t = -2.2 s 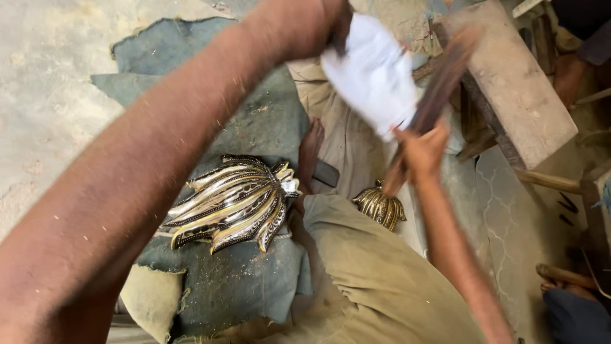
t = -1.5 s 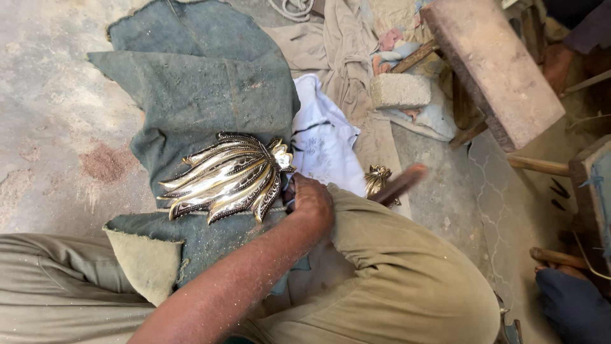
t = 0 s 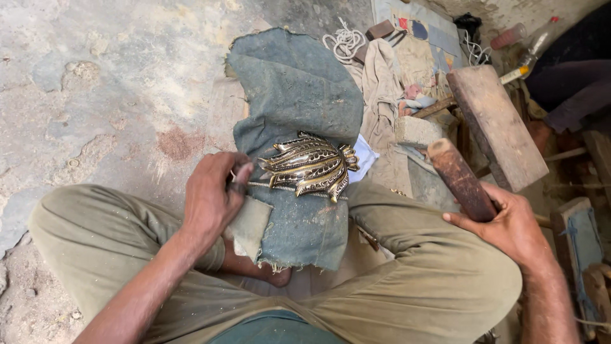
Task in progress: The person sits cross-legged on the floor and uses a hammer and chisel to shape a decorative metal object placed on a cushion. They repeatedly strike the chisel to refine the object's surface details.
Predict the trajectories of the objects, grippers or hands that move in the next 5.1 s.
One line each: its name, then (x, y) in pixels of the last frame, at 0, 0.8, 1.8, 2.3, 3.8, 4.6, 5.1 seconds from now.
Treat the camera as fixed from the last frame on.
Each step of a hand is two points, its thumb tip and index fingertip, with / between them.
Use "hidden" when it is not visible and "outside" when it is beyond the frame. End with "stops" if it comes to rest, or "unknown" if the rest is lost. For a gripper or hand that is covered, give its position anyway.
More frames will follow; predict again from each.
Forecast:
dark wooden mallet stick: (462, 182) (449, 201) (439, 199) (340, 90) (391, 133) (409, 113) (392, 151)
small metal chisel: hidden hidden hidden hidden (296, 170) (307, 150) (310, 152)
large engraved brass lotus ornament: (310, 167) (310, 167) (316, 168) (297, 181) stops
thin beige rope: (267, 185) (293, 185) (306, 187) (282, 201) (292, 161) stops
left hand: (250, 171)/(249, 164) (259, 185)/(247, 178) (270, 205)/(288, 182) (255, 214)/(253, 195) (281, 179)/(295, 165) (307, 168)/(310, 149) (309, 172)/(312, 149)
right hand: (447, 220)/(461, 202) (449, 241)/(459, 227) (436, 237)/(445, 218) (336, 124)/(347, 96) (386, 121)/(383, 120) (388, 159)/(393, 141) (407, 179)/(402, 162)

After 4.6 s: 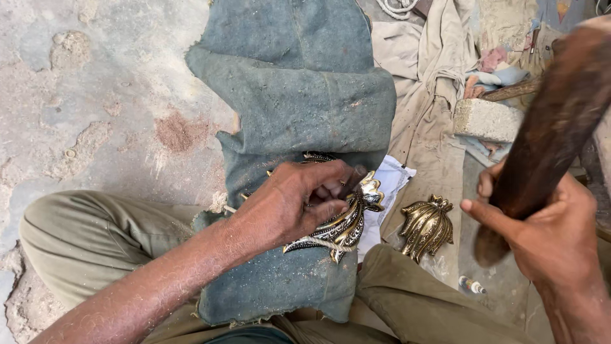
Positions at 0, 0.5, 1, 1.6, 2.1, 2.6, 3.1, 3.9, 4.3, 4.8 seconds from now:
dark wooden mallet stick: (544, 143) (486, 190) (472, 199) (478, 201) (523, 186) (468, 213) (521, 194) (547, 217) (547, 218) (463, 228)
small metal chisel: (351, 182) (355, 186) (358, 193) (362, 198) (367, 202) (367, 203) (369, 203) (373, 209) (366, 199) (381, 226)
left hand: (344, 209)/(355, 180) (346, 218)/(359, 180) (350, 220)/(364, 179) (351, 222)/(370, 182) (350, 226)/(374, 186) (351, 228)/(381, 190) (351, 228)/(383, 192) (352, 233)/(387, 201) (350, 225)/(372, 191) (358, 238)/(396, 223)
right hand: (474, 204)/(493, 179) (495, 240)/(497, 212) (503, 242)/(500, 217) (494, 246)/(495, 214) (487, 241)/(490, 224) (476, 253)/(483, 230) (483, 252)/(491, 237) (482, 253)/(484, 233) (486, 236)/(505, 222) (438, 231)/(456, 219)

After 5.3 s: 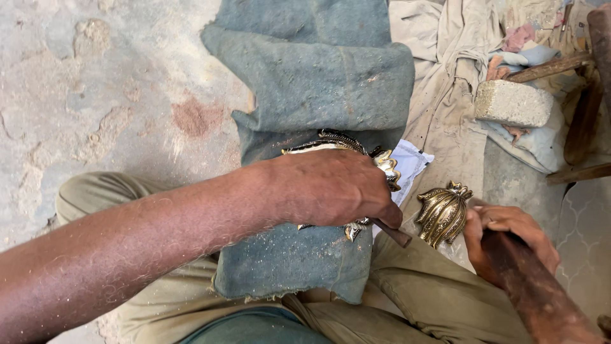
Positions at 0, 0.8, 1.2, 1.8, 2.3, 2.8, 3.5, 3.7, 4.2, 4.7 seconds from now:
dark wooden mallet stick: (530, 287) (568, 206) (576, 210) (608, 191) (480, 185) (489, 174) (530, 161) (562, 156) (476, 201) (497, 188)
small metal chisel: (392, 231) (365, 172) (352, 135) (339, 164) (348, 175) (353, 178) (358, 182) (361, 184) (362, 188) (364, 189)
left hand: (378, 217)/(403, 228) (347, 198)/(366, 161) (345, 176)/(363, 129) (340, 196)/(338, 163) (338, 204)/(350, 163) (343, 204)/(358, 163) (345, 206)/(368, 167) (343, 207)/(369, 170) (346, 211)/(375, 174) (347, 212)/(381, 174)
right hand: (469, 208)/(489, 211) (489, 213)/(510, 195) (527, 196)/(558, 184) (526, 217)/(545, 179) (517, 229)/(513, 195) (501, 219)/(503, 198) (512, 233)/(513, 213) (505, 228)/(505, 205) (499, 232)/(499, 218) (496, 233)/(500, 214)

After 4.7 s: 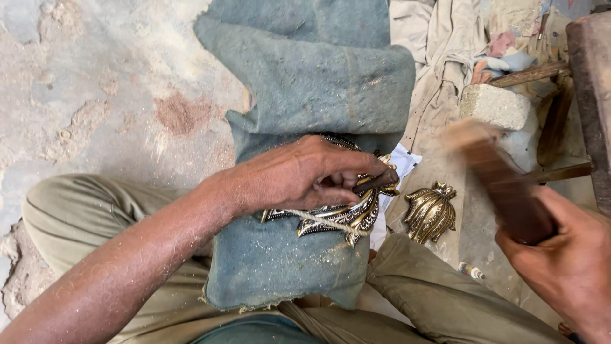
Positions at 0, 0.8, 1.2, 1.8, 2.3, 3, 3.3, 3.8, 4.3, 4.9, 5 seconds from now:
dark wooden mallet stick: (501, 183) (583, 176) (499, 154) (500, 149) (522, 143) (478, 178) (541, 142) (516, 169) (549, 224) (501, 163) (513, 151)
small metal chisel: (376, 182) (380, 146) (381, 145) (384, 148) (387, 154) (391, 157) (395, 158) (400, 160) (401, 148) stops
left hand: (358, 205)/(394, 167) (373, 177)/(377, 147) (378, 170)/(381, 135) (377, 174)/(391, 136) (375, 179)/(389, 142) (378, 183)/(399, 146) (383, 183)/(407, 146) (385, 185)/(412, 149) (388, 174)/(402, 140) stops
right hand: (499, 226)/(504, 208) (516, 206)/(535, 186) (533, 209)/(532, 180) (512, 211)/(513, 189) (508, 212)/(506, 192) (509, 216)/(507, 187) (502, 215)/(505, 191) (507, 211)/(506, 200) (524, 209)/(539, 192) (507, 213)/(506, 192) (502, 215)/(502, 192)

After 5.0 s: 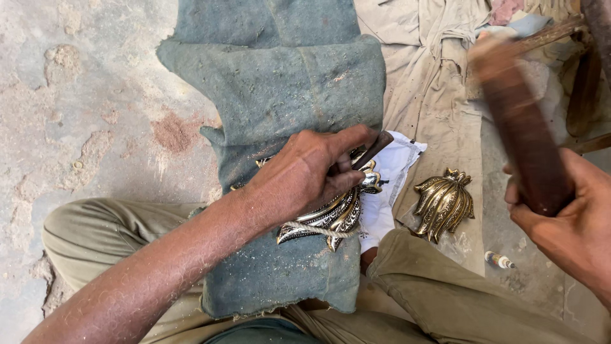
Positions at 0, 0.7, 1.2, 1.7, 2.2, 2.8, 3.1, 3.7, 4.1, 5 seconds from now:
dark wooden mallet stick: (523, 129) (549, 125) (486, 165) (542, 135) (563, 165) (545, 129) (494, 155) (567, 143) (488, 144) (520, 140)
small metal chisel: (372, 151) (380, 153) (381, 157) (379, 163) (381, 164) (383, 160) (380, 158) (372, 159) (364, 161) (357, 158)
left hand: (361, 178)/(374, 140) (366, 181)/(383, 143) (366, 185)/(389, 142) (364, 189)/(393, 145) (366, 191)/(394, 151) (364, 187)/(386, 145) (365, 184)/(387, 142) (358, 188)/(376, 145) (352, 184)/(370, 142) (344, 188)/(357, 141)
right hand: (517, 203)/(513, 177) (514, 213)/(512, 198) (508, 216)/(507, 197) (504, 211)/(512, 203) (511, 210)/(516, 190) (500, 216)/(497, 192) (484, 214)/(483, 186) (505, 198)/(508, 184) (510, 200)/(510, 170) (503, 190)/(507, 170)

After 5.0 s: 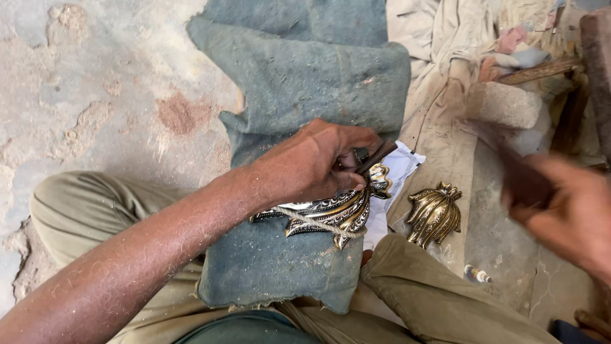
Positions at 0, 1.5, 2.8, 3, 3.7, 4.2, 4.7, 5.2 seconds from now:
dark wooden mallet stick: (511, 162) (463, 207) hidden hidden outside (339, 149) (409, 100) (501, 192)
small metal chisel: (376, 158) (211, 179) (230, 241) (222, 196) (255, 186) (258, 194) (231, 179) (304, 182)
thin beige rope: (313, 223) (313, 223) (299, 246) (274, 255) stops
left hand: (361, 185)/(376, 142) (234, 178)/(240, 169) (267, 227)/(264, 208) (228, 188)/(241, 169) (272, 212)/(252, 199) (272, 213)/(256, 194) (252, 202)/(244, 186) (299, 209)/(315, 171)
right hand: (491, 206)/(497, 188) (422, 245)/(435, 227) (434, 217)/(442, 199) (448, 213)/(457, 194) (490, 204)/(504, 185) (394, 173)/(399, 130) (423, 177)/(437, 122) (445, 266)/(458, 218)

